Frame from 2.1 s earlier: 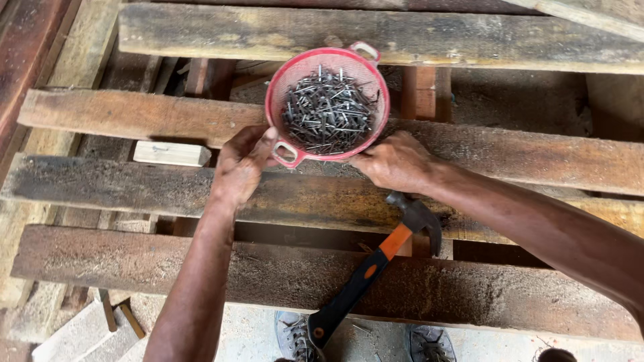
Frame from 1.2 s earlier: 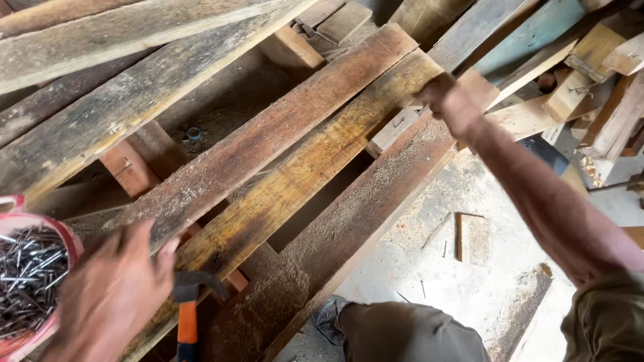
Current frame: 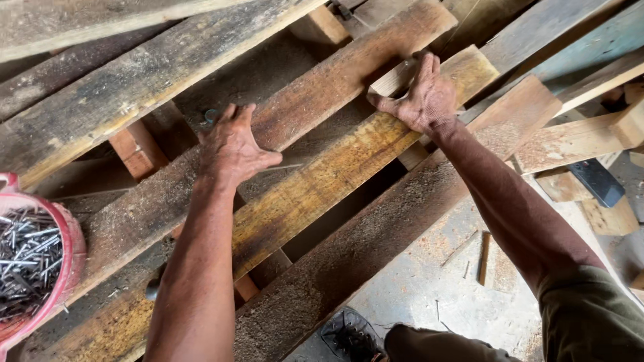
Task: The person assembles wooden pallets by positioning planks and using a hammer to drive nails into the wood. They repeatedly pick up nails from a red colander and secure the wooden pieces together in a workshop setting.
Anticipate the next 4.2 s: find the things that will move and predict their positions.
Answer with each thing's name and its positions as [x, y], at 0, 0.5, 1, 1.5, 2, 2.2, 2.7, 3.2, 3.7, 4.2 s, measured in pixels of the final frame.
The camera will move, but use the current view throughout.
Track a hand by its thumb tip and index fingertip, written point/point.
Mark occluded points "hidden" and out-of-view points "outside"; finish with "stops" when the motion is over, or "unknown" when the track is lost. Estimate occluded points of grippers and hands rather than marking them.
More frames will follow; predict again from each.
claw hammer with orange and blue handle: [153, 289] [153, 289] [153, 289] [153, 289] [153, 289] [195, 334] [174, 344] [118, 243] [13, 217] outside
reddish-brown wooden plank: [181, 191] [182, 193] [190, 193] [153, 215] [177, 193] stops
steel nail: hidden hidden hidden [205, 155] [87, 209] [86, 215] [89, 231] [95, 231] [89, 234] [89, 234]
left hand: [279, 165]/[250, 109] [284, 166]/[252, 111] [278, 171]/[237, 122] [173, 204]/[175, 188] [162, 242]/[143, 219] [212, 335]/[167, 336] outside [124, 277]/[125, 273] [30, 278]/[30, 264] outside
right hand: [369, 103]/[420, 68] [366, 116]/[413, 66] [385, 95]/[421, 64] [258, 135]/[241, 134] [143, 181]/[143, 179] [138, 194]/[136, 189] [136, 201]/[130, 194] [134, 203]/[133, 201] [154, 186]/[134, 175] [186, 173]/[150, 148]

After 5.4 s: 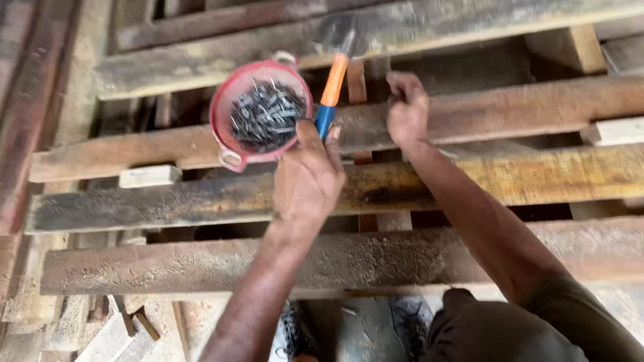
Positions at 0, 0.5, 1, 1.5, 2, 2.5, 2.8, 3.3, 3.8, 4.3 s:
claw hammer with orange and blue handle: [328, 109] [332, 134] [322, 150] [318, 146] [318, 151] [327, 162] [341, 165] [346, 161] [349, 166] [324, 165]
steel nail: hidden hidden hidden hidden [360, 105] [366, 121] [363, 125] hidden hidden hidden
left hand: [341, 141]/[308, 126] [336, 161]/[319, 159] [331, 170]/[322, 168] [332, 168]/[323, 171] [330, 170]/[317, 178] [327, 186]/[322, 187] [341, 191]/[332, 191] [349, 186]/[333, 193] [352, 186]/[339, 188] [324, 180]/[316, 183]
right hand: [390, 88]/[383, 68] [397, 87]/[396, 73] [250, 120]/[265, 110] [298, 102]/[285, 103] [368, 113]/[362, 107] [364, 132]/[359, 127] [358, 134]/[355, 133] [379, 127]/[373, 110] [390, 122]/[381, 107] [395, 122]/[389, 110]

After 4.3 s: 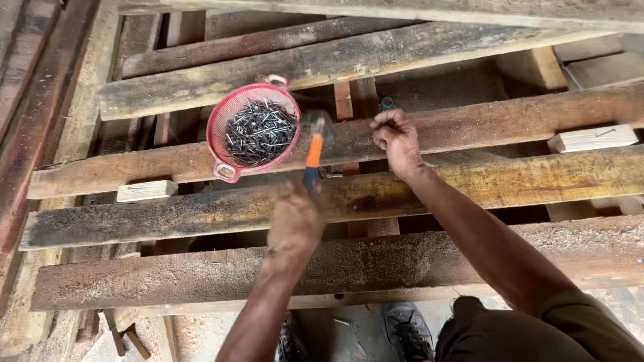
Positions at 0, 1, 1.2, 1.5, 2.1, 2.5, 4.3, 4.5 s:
claw hammer with orange and blue handle: [312, 169] [327, 163] [325, 166] [309, 172] [316, 187] stops
left hand: [313, 184]/[305, 188] [328, 197]/[315, 193] [332, 190]/[318, 194] [306, 204]/[292, 198] [218, 193]/[202, 193] [175, 179]/[91, 165] unknown
right hand: [379, 130]/[373, 119] [381, 122]/[383, 110] [381, 121]/[384, 108] [379, 122]/[381, 108] [375, 127]/[375, 117] [381, 127]/[381, 119] [566, 103]/[622, 81] [587, 128]/[626, 108]

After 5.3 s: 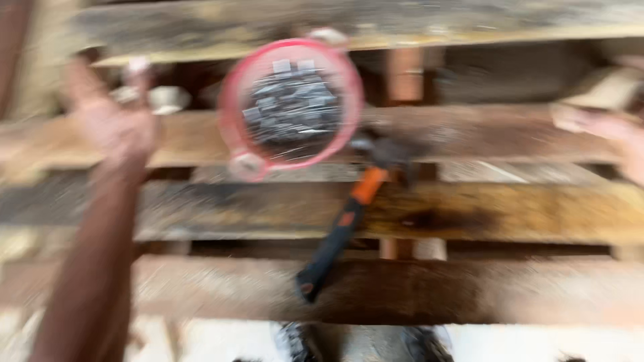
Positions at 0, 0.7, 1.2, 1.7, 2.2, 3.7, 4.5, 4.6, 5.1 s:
pale wooden spacer block: [602, 90] outside outside outside outside outside outside stops
pale wooden spacer block: [151, 99] hidden hidden hidden hidden hidden [116, 113] stops
weathered gray-yellow plank: [382, 22] [382, 22] [428, 10] [462, 8] [445, 15] [430, 14] [396, 25] [401, 26] [378, 27]
left hand: [138, 70]/[90, 57] [494, 90]/[474, 58] [444, 52]/outside [472, 60]/outside [584, 162]/[572, 96] [444, 54]/outside [412, 71]/outside [405, 70]/outside [398, 72]/outside
right hand: [571, 125]/[634, 72] [615, 81]/outside [605, 89]/outside [611, 88]/outside [614, 89]/outside outside outside outside [464, 63]/outside

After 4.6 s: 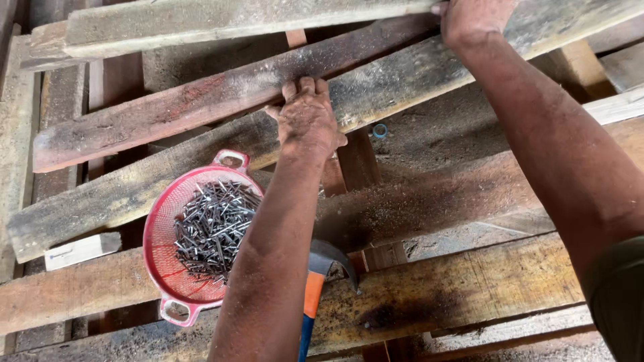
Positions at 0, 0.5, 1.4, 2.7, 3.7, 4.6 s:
red colander of nails: [204, 237] [204, 237] [204, 237] [206, 233] [154, 274] [154, 274]
claw hammer with orange and blue handle: [313, 297] [313, 297] [313, 297] [304, 296] [297, 303] [302, 298]
weathered gray-yellow plank: [332, 106] [310, 112] [337, 136] [318, 143] stops
long pale gray plank: [312, 12] [330, 21] [386, 49] stops
left hand: [345, 146]/[319, 79] [337, 150]/[308, 86] [360, 182]/[320, 122] [335, 319]/[301, 294] [323, 321]/[292, 300] [326, 320]/[297, 300]
right hand: [444, 15]/[458, 30] [399, 129]/[399, 48] [412, 165]/[423, 94] [261, 225]/[259, 197] [173, 256]/[180, 251] [241, 221]/[240, 219]

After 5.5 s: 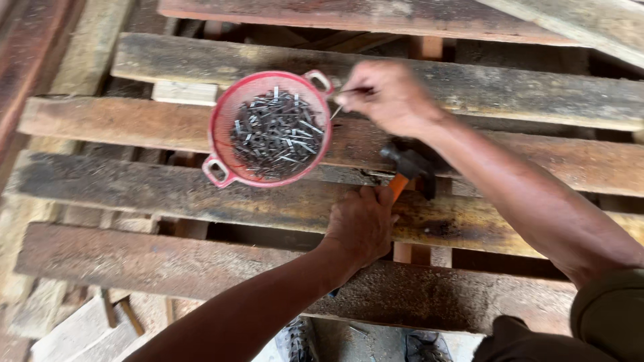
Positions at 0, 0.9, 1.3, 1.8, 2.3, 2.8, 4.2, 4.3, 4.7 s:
claw hammer with orange and blue handle: [392, 193] [380, 214] [421, 140] [445, 64] [452, 56] [504, 15] [460, 49] outside [446, 52]
steel nail: [338, 110] [514, 42] [557, 41] [537, 46] [534, 49] [532, 54] hidden hidden hidden
left hand: [395, 222]/[376, 199] [393, 226]/[381, 221] [436, 146]/[421, 146] [452, 93]/[449, 91] [457, 84]/[435, 90] [505, 53]/[482, 52] [432, 60]/[467, 63] [474, 45]/[450, 43] [453, 90]/[425, 92]
right hand: [343, 108]/[348, 104] [458, 69]/[456, 61] [456, 57]/[461, 53] [440, 70]/[439, 66] [436, 71]/[435, 66] [464, 69]/[467, 88] [472, 58]/[470, 86] [475, 60]/[472, 86] [469, 64]/[466, 90]

